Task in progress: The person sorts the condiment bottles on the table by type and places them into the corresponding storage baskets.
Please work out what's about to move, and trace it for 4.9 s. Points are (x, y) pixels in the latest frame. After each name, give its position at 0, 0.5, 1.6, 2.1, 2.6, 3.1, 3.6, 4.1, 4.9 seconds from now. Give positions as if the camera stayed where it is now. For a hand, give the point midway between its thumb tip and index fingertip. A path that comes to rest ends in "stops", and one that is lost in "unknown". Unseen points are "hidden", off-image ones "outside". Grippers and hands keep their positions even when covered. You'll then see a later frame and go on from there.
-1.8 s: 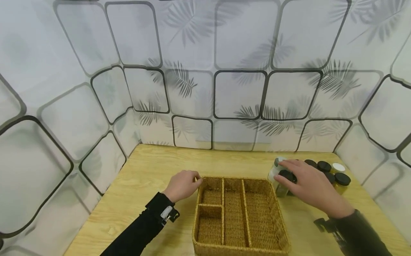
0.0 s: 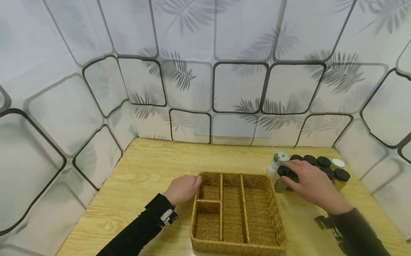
round spice jar with black lid: (282, 179) (282, 179) (282, 179) (281, 179) (280, 180) (280, 177) (281, 174) (280, 166) (258, 160)
right hand: (281, 171) (280, 172) (279, 172) (278, 171) (278, 172) (278, 169) (279, 166) (278, 158) (256, 153)

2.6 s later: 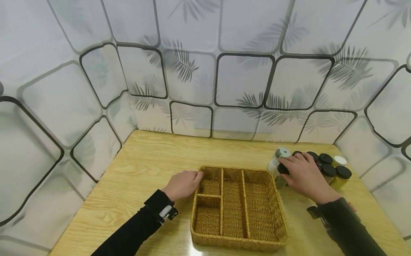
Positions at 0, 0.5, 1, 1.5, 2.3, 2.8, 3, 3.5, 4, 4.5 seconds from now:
round spice jar with black lid: (281, 176) (281, 174) (283, 171) (283, 163) (261, 156) (236, 161) (227, 165) (215, 168) (212, 174) (212, 179)
right hand: (279, 169) (280, 166) (282, 163) (282, 155) (259, 150) (233, 154) (224, 157) (212, 160) (209, 167) (209, 174)

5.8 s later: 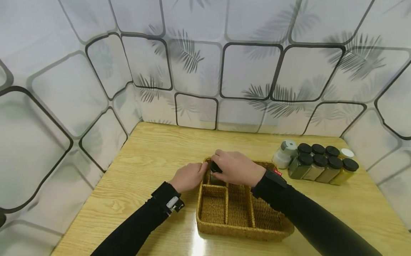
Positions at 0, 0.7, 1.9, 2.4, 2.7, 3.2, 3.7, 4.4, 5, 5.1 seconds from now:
right hand: (214, 169) (216, 165) (259, 150) (276, 146) (286, 142) (291, 140) (288, 142) (282, 146) stops

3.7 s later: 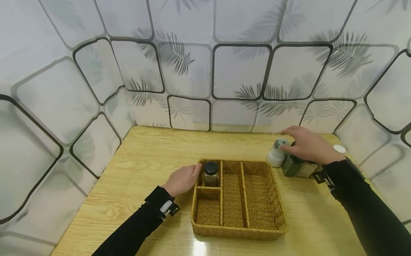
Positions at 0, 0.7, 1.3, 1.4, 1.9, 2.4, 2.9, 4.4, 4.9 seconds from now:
white shaker with pale blue cap: (278, 154) (277, 153) (276, 153) (276, 153) (276, 154) (276, 152) (278, 150) (256, 154) (245, 164)
right hand: (280, 141) (275, 144) (274, 145) (274, 146) (274, 146) (275, 144) (277, 142) (256, 146) (244, 157)

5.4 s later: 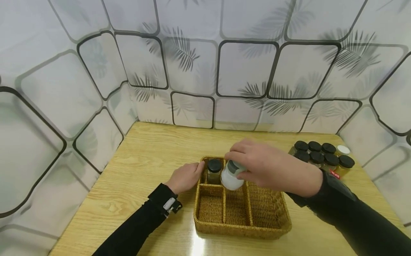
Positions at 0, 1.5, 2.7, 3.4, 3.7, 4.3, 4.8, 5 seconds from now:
white shaker with pale blue cap: (233, 176) (209, 200) (208, 204) (208, 204) (208, 203) stops
right hand: (231, 169) (204, 194) (204, 200) (204, 199) (205, 197) (226, 177) (256, 160) (266, 153)

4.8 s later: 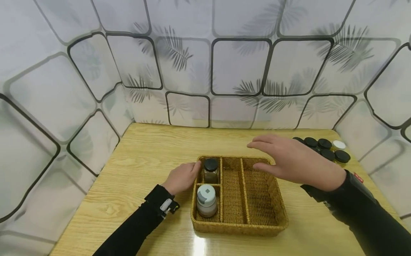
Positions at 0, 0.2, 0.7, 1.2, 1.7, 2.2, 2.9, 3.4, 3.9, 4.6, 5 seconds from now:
square jar of green herbs: (292, 160) (292, 160) (292, 160) (292, 160) (291, 160) (292, 160) (291, 161) (290, 159) (290, 154) (279, 148) (270, 145)
right hand: (251, 158) (261, 151) (282, 139) (290, 144) (290, 151) (290, 154) (291, 154) (291, 153) (290, 148) (279, 141) (270, 140)

